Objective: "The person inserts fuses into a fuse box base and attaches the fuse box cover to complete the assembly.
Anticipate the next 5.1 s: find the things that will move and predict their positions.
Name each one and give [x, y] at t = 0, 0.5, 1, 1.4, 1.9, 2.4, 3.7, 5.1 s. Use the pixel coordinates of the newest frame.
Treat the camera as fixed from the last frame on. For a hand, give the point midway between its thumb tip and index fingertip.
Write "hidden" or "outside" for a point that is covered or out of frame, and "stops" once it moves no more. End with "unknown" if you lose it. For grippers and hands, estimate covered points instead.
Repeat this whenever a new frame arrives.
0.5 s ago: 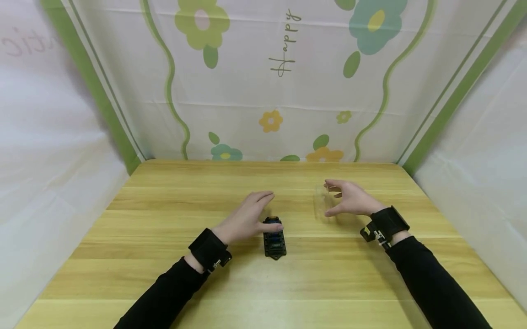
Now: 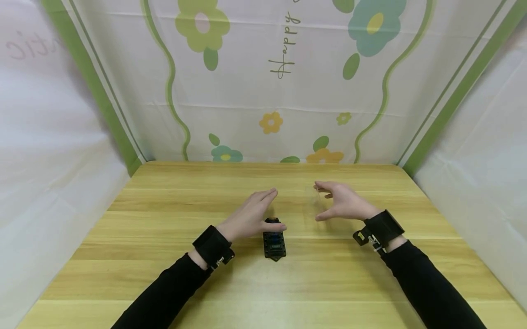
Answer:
clear plastic fuse box cover: [316, 204] [299, 207] [289, 212] [285, 215] [277, 225] [273, 229] [275, 235] [275, 235]
left hand: [282, 210] [281, 209] [283, 211] [281, 215] [275, 224] [272, 228] [275, 237] [278, 239]
right hand: [316, 201] [300, 206] [290, 212] [286, 215] [278, 225] [276, 229] [273, 235] [274, 237]

